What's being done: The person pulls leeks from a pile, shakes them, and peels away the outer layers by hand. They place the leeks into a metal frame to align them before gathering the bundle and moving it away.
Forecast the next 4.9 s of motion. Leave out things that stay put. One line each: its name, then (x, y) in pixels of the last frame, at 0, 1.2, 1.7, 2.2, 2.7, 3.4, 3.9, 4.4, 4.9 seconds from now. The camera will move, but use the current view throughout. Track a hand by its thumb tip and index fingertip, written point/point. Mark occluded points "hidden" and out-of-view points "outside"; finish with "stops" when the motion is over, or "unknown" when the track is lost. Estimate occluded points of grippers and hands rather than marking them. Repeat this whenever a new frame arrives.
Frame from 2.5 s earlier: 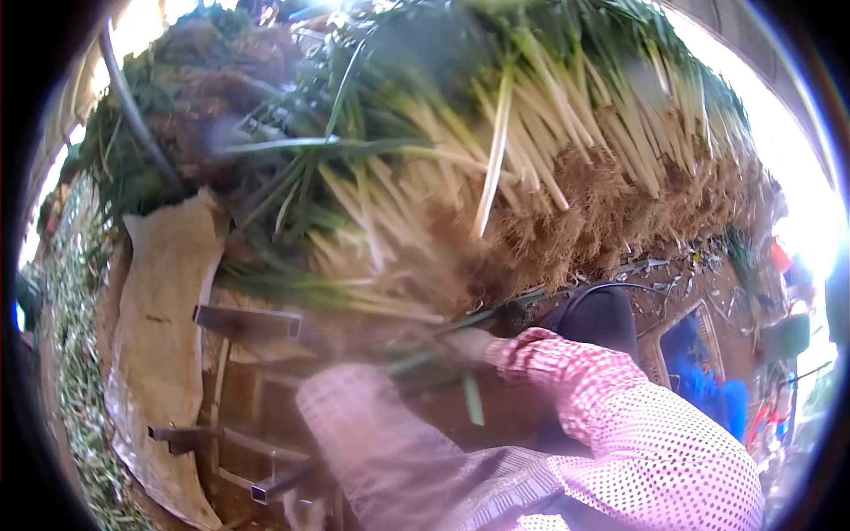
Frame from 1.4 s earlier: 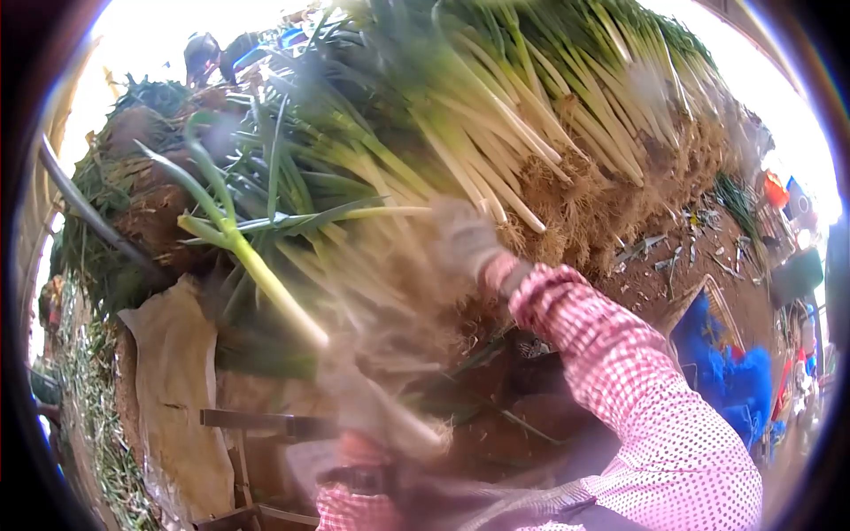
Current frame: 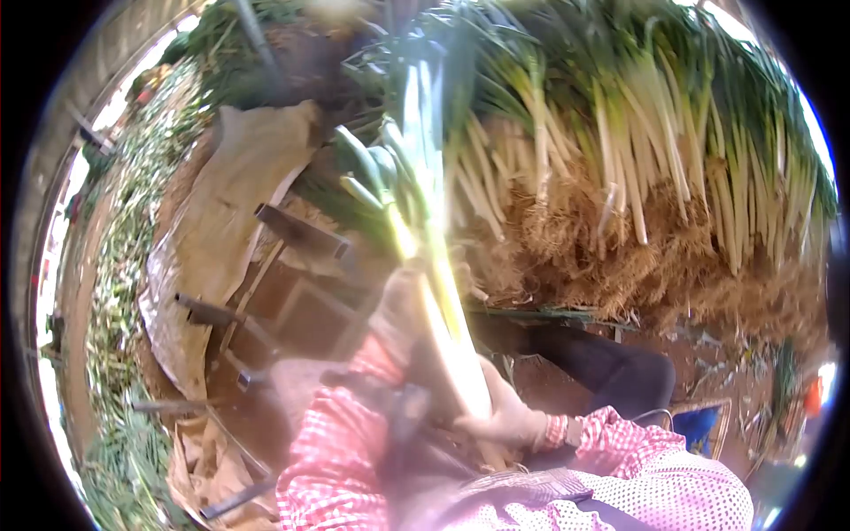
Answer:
first pair of leeks: (433, 272) (280, 378) (276, 387) (290, 359) (313, 330) stops
second pair of leeks: hidden hidden hidden hidden (374, 218) (412, 230) (449, 305) (438, 320) (443, 303)
left hand: (424, 248)/(450, 252) (281, 406)/(276, 399) (272, 406)/(266, 401) (274, 377)/(271, 381) (275, 369)/(273, 370) (223, 326)/(249, 305) (452, 321)/(457, 322) (430, 286)/(440, 297) (422, 296)/(448, 306)
right hand: (458, 420)/(459, 349) (314, 313)/(298, 307) (328, 320)/(324, 311) (321, 319)/(319, 300) (386, 272)/(386, 267) (437, 289)/(432, 272) (500, 364)/(504, 362) (498, 417)/(508, 400) (521, 369)/(506, 387)

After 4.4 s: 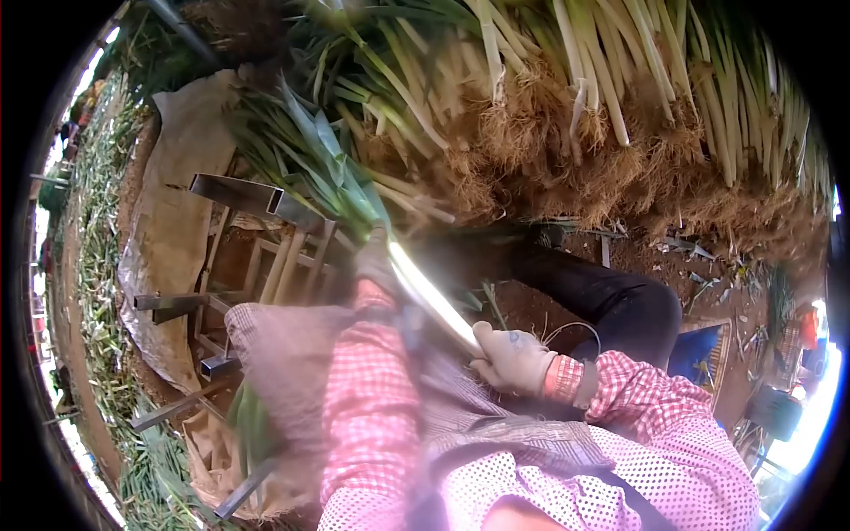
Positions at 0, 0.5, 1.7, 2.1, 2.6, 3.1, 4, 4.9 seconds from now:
second pair of leeks: (396, 259) (395, 234) (153, 367) (258, 328) (262, 300) stops
third bunch of leeks: hidden hidden hidden hidden hidden hidden outside (513, 19)
left hand: (384, 220)/(398, 231) (373, 235)/(405, 241) (105, 447)/(96, 415) (207, 359)/(208, 353) (230, 336)/(229, 337) (241, 202)/(264, 194) (417, 169)/(412, 168) (503, 100)/(523, 111)
right hand: (478, 363)/(487, 342) (494, 309)/(480, 330) (204, 332)/(191, 313) (266, 245)/(265, 241) (278, 257)/(274, 255) (471, 72)/(483, 58) (528, 67)/(534, 59) (508, 85)/(513, 84)

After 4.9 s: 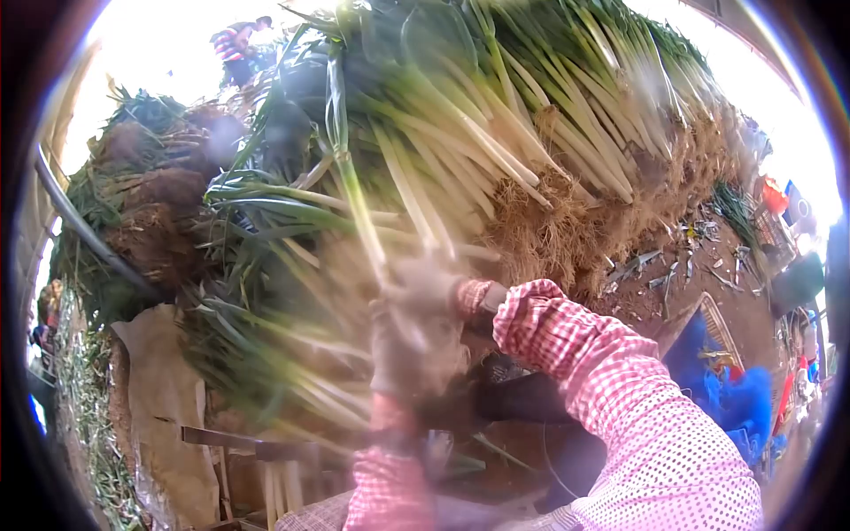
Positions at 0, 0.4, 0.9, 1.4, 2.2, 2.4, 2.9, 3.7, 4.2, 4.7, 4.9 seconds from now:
third bunch of leeks: (361, 219) (307, 299) (366, 265) (410, 499) outside outside outside outside outside stops
left hand: (388, 309)/(412, 300) (341, 380)/(352, 379) (383, 371)/(410, 365) outside/(463, 530) (393, 513)/(451, 490) outside outside outside outside outside outside
right hand: (390, 281)/(396, 271) (391, 217)/(409, 215) (393, 347)/(414, 314) outside outside outside (218, 515)/(208, 508) (257, 508)/(249, 506) (261, 494)/(259, 486) (258, 498)/(257, 486) (265, 495)/(261, 483)

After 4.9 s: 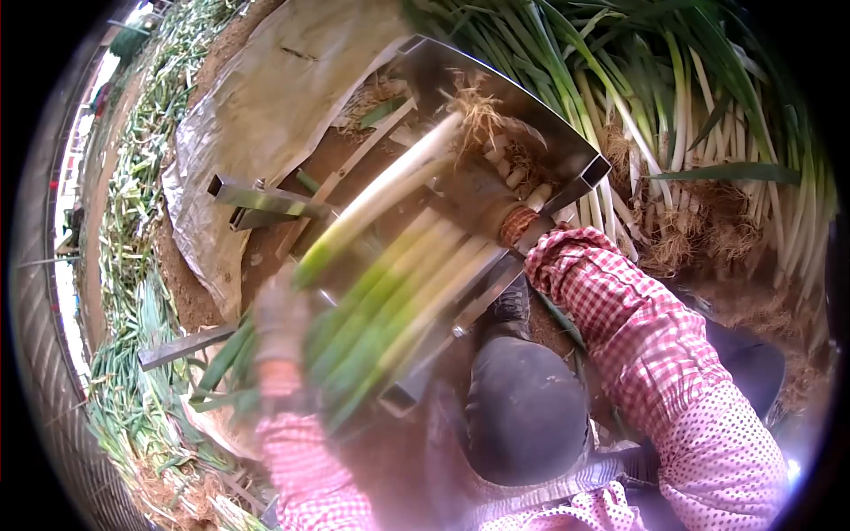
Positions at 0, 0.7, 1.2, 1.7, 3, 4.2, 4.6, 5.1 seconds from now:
third bunch of leeks: (343, 232) (329, 241) (350, 236) (384, 239) hidden (385, 221) (385, 221) hidden
single thick leek: hidden hidden hidden hidden (806, 357) (612, 147) (754, 185) hidden
left hand: (303, 290)/(295, 268) (334, 273)/(330, 265) (324, 263)/(323, 252) (343, 268)/(340, 269) (577, 253)/(647, 178) (311, 262)/(302, 255) (387, 252)/(402, 205) (319, 474)/(318, 468)
right hand: (439, 207)/(441, 187) (426, 199)/(423, 175) (430, 200)/(427, 157) (434, 188)/(433, 175) (667, 479)/(669, 427) (585, 225)/(595, 216) (664, 264)/(651, 252) (614, 410)/(615, 388)

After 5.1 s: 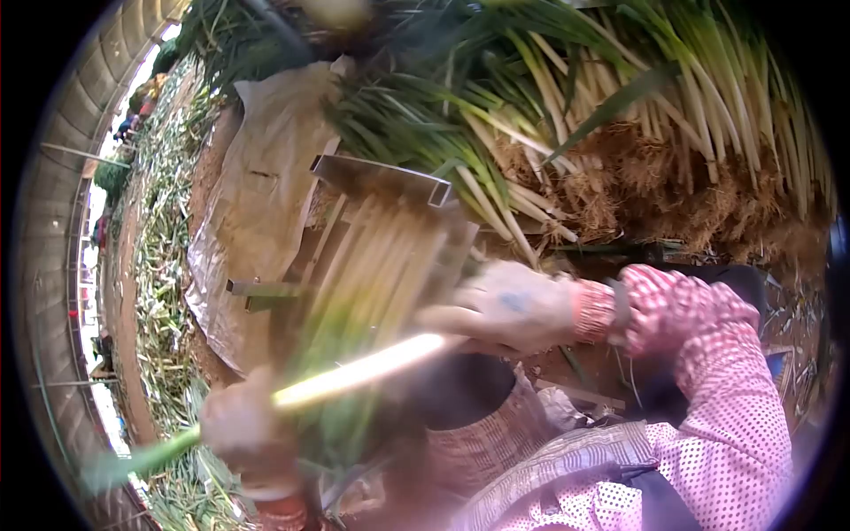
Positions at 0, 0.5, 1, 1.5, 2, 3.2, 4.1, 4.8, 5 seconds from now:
single thick leek: (319, 388) (258, 292) (198, 372) (204, 412) (283, 286) (332, 275) hidden hidden hidden
fourth bunch of leeks: hidden hidden hidden hidden hidden hidden (697, 79) (639, 83) (585, 81)
left hand: (269, 377)/(267, 371) (289, 346)/(279, 343) (284, 378)/(289, 384) (250, 388)/(244, 381) (297, 323)/(289, 320) (328, 315)/(307, 303) (645, 188)/(639, 182) (639, 185)/(648, 211) (601, 199)/(598, 211)
right hand: (465, 342)/(434, 319) (326, 241)/(320, 237) (279, 354)/(260, 358) (527, 95)/(525, 86) (387, 273)/(365, 259) (381, 268)/(361, 246) (655, 171)/(649, 160) (626, 200)/(626, 189) (676, 133)/(691, 120)

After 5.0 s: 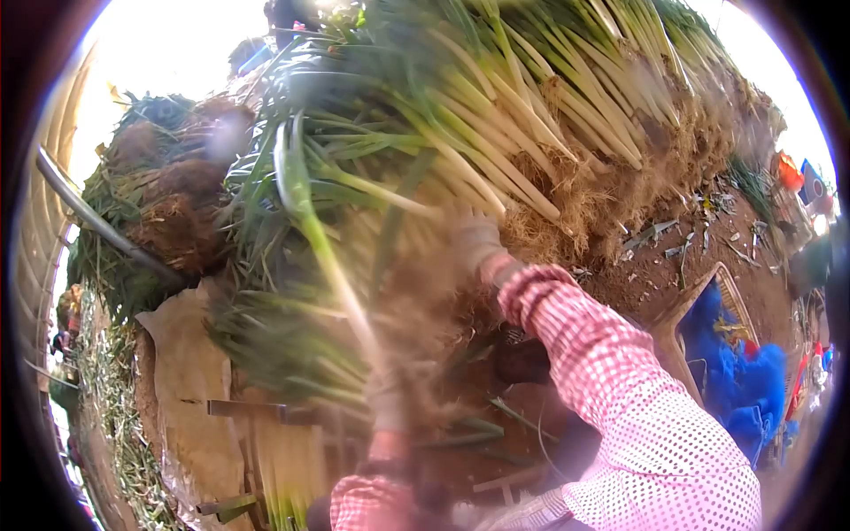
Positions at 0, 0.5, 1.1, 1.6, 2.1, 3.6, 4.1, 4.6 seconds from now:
fourth bunch of leeks: (332, 265) (317, 321) (352, 396) (345, 406) (349, 405) (185, 516) outside (253, 480)
left hand: (393, 358)/(400, 365) (371, 369)/(390, 386) (420, 450)/(433, 442) (410, 442)/(425, 440) (423, 439)/(423, 440) outside outside (257, 512)/(250, 510)
right hand: (434, 244)/(446, 216) (436, 209)/(441, 206) (417, 481)/(420, 463) (411, 447)/(418, 437) (413, 445)/(412, 449) (481, 365)/(466, 345) (280, 504)/(274, 501) (267, 447)/(263, 439)

